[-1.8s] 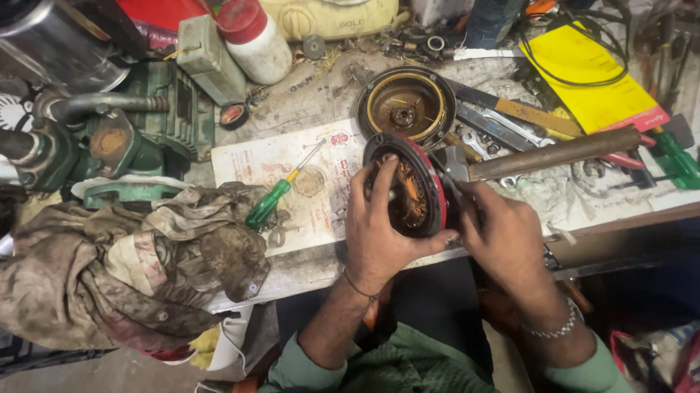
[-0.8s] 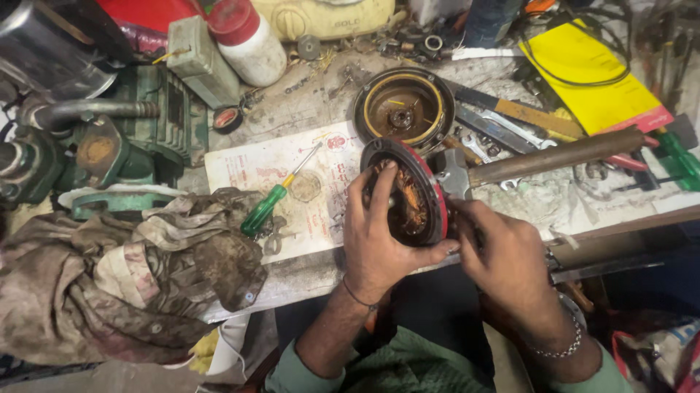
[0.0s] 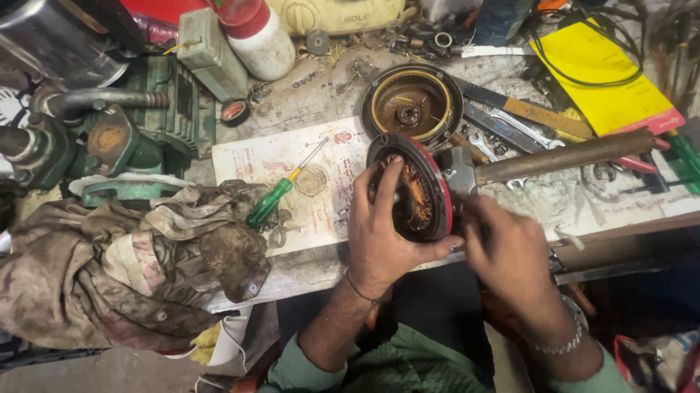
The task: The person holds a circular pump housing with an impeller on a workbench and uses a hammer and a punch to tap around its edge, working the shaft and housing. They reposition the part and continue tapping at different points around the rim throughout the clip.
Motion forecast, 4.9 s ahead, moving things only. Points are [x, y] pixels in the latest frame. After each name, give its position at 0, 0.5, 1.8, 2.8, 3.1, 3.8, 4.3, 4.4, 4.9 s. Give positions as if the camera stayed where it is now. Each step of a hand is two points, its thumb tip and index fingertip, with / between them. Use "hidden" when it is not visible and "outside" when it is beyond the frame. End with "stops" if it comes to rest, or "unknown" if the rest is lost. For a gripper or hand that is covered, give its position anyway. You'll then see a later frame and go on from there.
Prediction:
slim metal file or punch: [465, 207] [460, 195] [459, 191] [460, 199] [462, 196] [459, 188] [464, 194] [455, 185] [459, 184]
left hand: [461, 246]/[393, 158] [461, 244]/[394, 158] [460, 247]/[394, 161] [461, 247]/[395, 160] [461, 246]/[395, 160] [421, 219]/[390, 156] stops

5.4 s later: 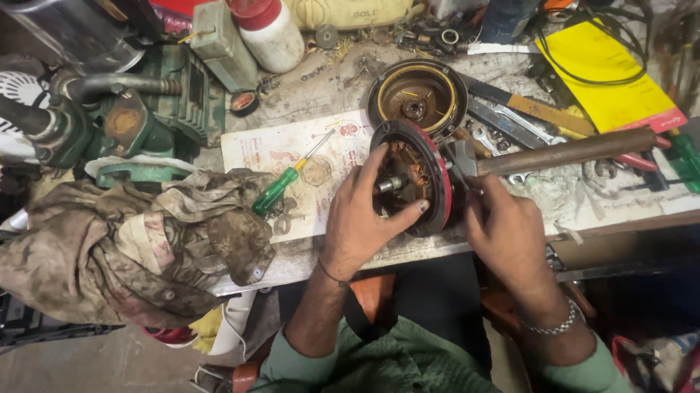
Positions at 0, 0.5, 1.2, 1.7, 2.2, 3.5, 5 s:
slim metal file or punch: [460, 179] [457, 179] [458, 190] [459, 180] [455, 193] [441, 188] [447, 187]
left hand: [423, 206]/[383, 142] [419, 221]/[400, 142] [419, 205]/[381, 141] [415, 221]/[381, 142] [409, 197]/[369, 156] [408, 218]/[377, 143] [417, 220]/[386, 152]
right hand: [468, 208]/[471, 188] [471, 205]/[474, 187] [466, 211]/[468, 195] [471, 206]/[471, 189] [460, 218]/[467, 200] [457, 221]/[457, 203] [465, 221]/[461, 201]

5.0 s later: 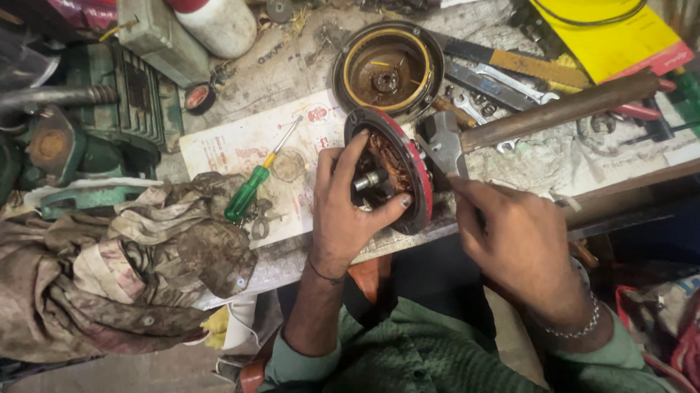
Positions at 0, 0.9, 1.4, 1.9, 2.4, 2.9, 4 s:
left hand: [406, 201]/[363, 133] [401, 213]/[358, 131] [395, 201]/[358, 131] [392, 184]/[353, 139] [390, 196]/[352, 129] [397, 209]/[358, 134] [402, 209]/[363, 135]
right hand: [456, 196]/[450, 175] [451, 191]/[444, 169] [449, 199]/[445, 178] [442, 193]/[441, 172] [445, 196]/[444, 175] [455, 186]/[456, 161] [451, 196]/[453, 168]

